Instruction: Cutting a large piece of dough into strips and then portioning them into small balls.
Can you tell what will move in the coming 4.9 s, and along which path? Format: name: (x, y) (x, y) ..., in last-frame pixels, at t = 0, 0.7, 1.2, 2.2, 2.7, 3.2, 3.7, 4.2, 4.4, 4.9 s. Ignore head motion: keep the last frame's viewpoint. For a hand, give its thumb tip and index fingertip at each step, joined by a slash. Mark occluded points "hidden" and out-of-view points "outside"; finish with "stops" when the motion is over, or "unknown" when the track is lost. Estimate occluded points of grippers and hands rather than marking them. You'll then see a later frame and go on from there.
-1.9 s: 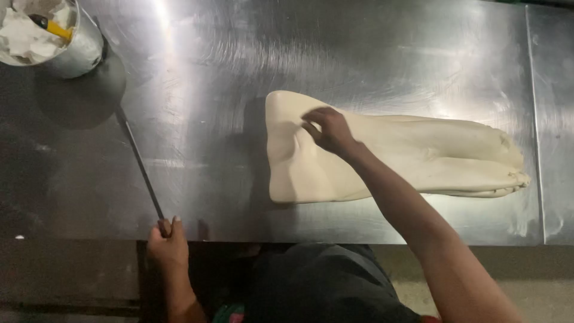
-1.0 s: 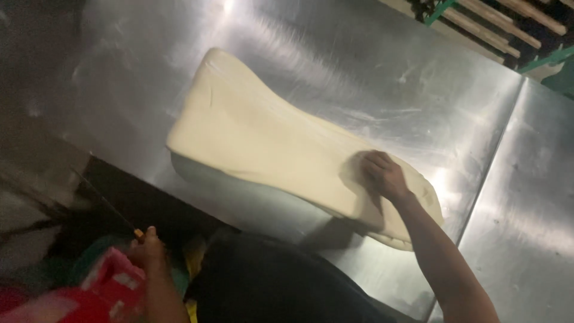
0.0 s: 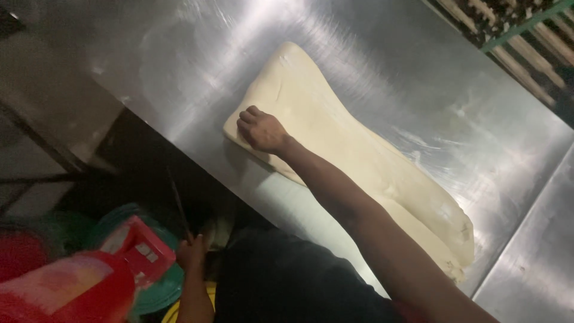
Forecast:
long knife with wooden handle: (182, 214) (201, 219) (203, 235) (159, 158) (188, 115) (179, 102) (180, 91) (219, 79) (214, 76) (174, 53)
left hand: (200, 232)/(191, 243) (213, 239)/(207, 244) (214, 250)/(211, 262) (188, 185)/(182, 192) (185, 150)/(179, 153) (170, 132)/(162, 135) (169, 117)/(163, 119) (193, 100)/(185, 87) (180, 94)/(171, 88) (169, 115)/(158, 111)
right hand: (243, 132)/(242, 127) (467, 285)/(465, 281) (272, 127)/(270, 116) (458, 245)/(464, 239) (304, 161)/(314, 144) (266, 85)/(276, 63) (272, 76)/(286, 50) (291, 144)/(292, 111) (313, 86)/(327, 61) (389, 140)/(416, 125)

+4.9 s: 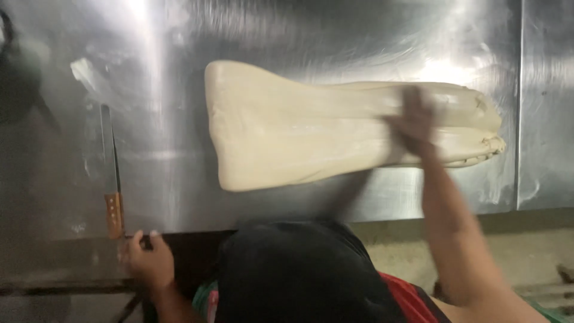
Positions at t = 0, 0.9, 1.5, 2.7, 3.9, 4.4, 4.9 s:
left hand: (154, 232)/(142, 233) (184, 204)/(173, 204) (195, 182)/(185, 181) (137, 204)/(128, 200) (115, 215)/(109, 211) (107, 218)/(102, 212) (125, 215)/(119, 213)
right hand: (382, 120)/(404, 90) (471, 108)/(491, 109) (473, 143)/(484, 142) (294, 126)/(306, 90) (249, 166)/(262, 149) (264, 138)/(269, 107) (216, 102)/(218, 69)

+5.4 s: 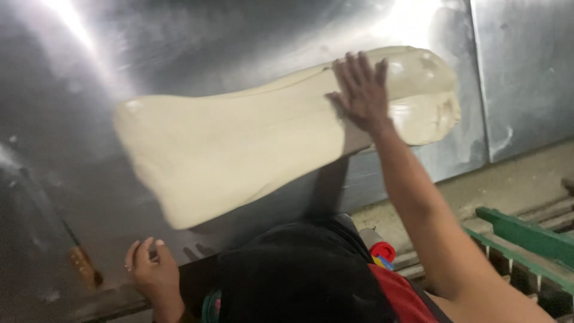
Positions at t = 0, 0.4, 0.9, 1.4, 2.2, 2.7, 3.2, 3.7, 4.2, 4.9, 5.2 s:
left hand: (157, 242)/(149, 243) (164, 238)/(154, 238) (177, 228)/(167, 224) (184, 217)/(176, 212) (180, 204)/(174, 197) (179, 200)/(171, 192) (189, 197)/(181, 189) (189, 200)/(183, 194) (193, 209)/(185, 201) (174, 227)/(167, 223) (133, 220)/(127, 216)
right hand: (328, 93)/(339, 60) (411, 75)/(420, 67) (406, 109)/(443, 112) (301, 177)/(296, 146) (419, 127)/(453, 119) (405, 156)/(454, 157) (285, 188)/(320, 155) (455, 141)/(478, 136) (363, 125)/(374, 93) (270, 132)/(304, 93) (214, 31)/outside

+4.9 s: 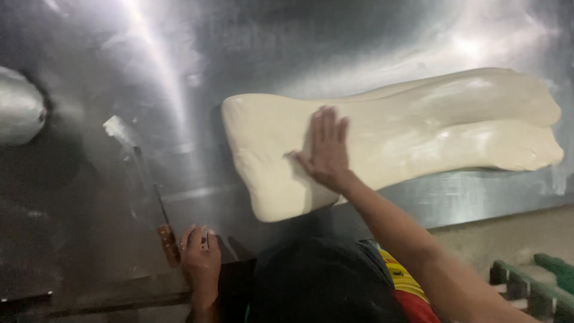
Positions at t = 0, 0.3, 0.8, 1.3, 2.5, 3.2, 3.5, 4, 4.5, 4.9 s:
large pale dough slab: (386, 139) (386, 139) (386, 139) (386, 139) (516, 137) (523, 112) (451, 119) (486, 106) (495, 85) (418, 138)
left hand: (209, 232)/(202, 229) (173, 226)/(168, 222) (182, 209)/(178, 206) (255, 169)/(251, 161) (505, 159)/(535, 129) (443, 127)/(449, 117) (509, 142)/(500, 129) (401, 89)/(394, 93) (446, 127)/(446, 107) (424, 145)/(419, 130)
right hand: (296, 144)/(326, 109) (249, 60)/(259, 25) (253, 187)/(247, 155) (431, 170)/(456, 146) (488, 170)/(515, 159) (467, 182)/(492, 176) (488, 158)/(472, 158) (428, 178)/(438, 170) (407, 161)/(432, 148) (420, 177)/(418, 167)

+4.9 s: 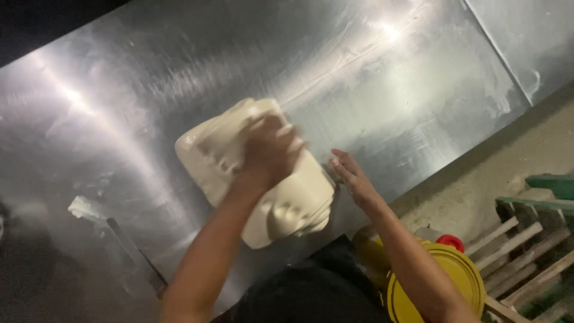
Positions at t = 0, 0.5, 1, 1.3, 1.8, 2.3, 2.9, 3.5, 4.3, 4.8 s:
large pale dough slab: (258, 175) (280, 175) (241, 211) (237, 229) (237, 257) (276, 201) (372, 107) (351, 128) (355, 141) (341, 138)
left hand: (302, 146)/(292, 137) (274, 167)/(274, 159) (202, 253)/(196, 243) (206, 253)/(175, 251) (252, 256)/(202, 275) (271, 271)/(261, 258) (505, 96)/(484, 93) (447, 113)/(410, 123) (547, 64)/(500, 41) (458, 114)/(433, 110)
right hand: (332, 162)/(331, 149) (316, 238)/(304, 212) (355, 183)/(344, 162) (427, 138)/(424, 107) (160, 169)/(141, 149) (254, 239)/(232, 221) (410, 13)/(410, 13) (383, 82)/(368, 71) (435, 44)/(422, 27) (402, 74)/(383, 46)

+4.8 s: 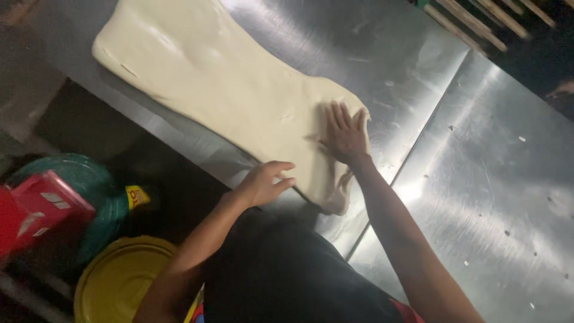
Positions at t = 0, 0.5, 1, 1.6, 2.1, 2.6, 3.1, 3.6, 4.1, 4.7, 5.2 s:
large pale dough slab: (238, 90) (220, 79) stops
long knife with wooden handle: (77, 1) (77, 1) (77, 1) (77, 1) (95, 2) (63, 11) (151, 116) (244, 157) (214, 242) (236, 191) (234, 203)
left hand: (293, 181)/(292, 165) (192, 188)/(191, 183) (214, 173)/(213, 167) (133, 61)/(121, 50) (103, 56)/(80, 31) (93, 58)/(78, 53) (173, 147)/(176, 148) (246, 173)/(246, 191) (220, 248)/(221, 264) (246, 210)/(239, 196) (247, 214)/(240, 203)
right hand: (317, 139)/(329, 107) (334, 157)/(355, 133) (326, 200)/(349, 178) (319, 166)/(330, 152) (306, 182)/(312, 172) (304, 162)/(307, 151) (365, 174)/(389, 163) (366, 178)/(394, 174) (358, 159)/(390, 150) (302, 170)/(316, 141) (257, 193)/(243, 165)

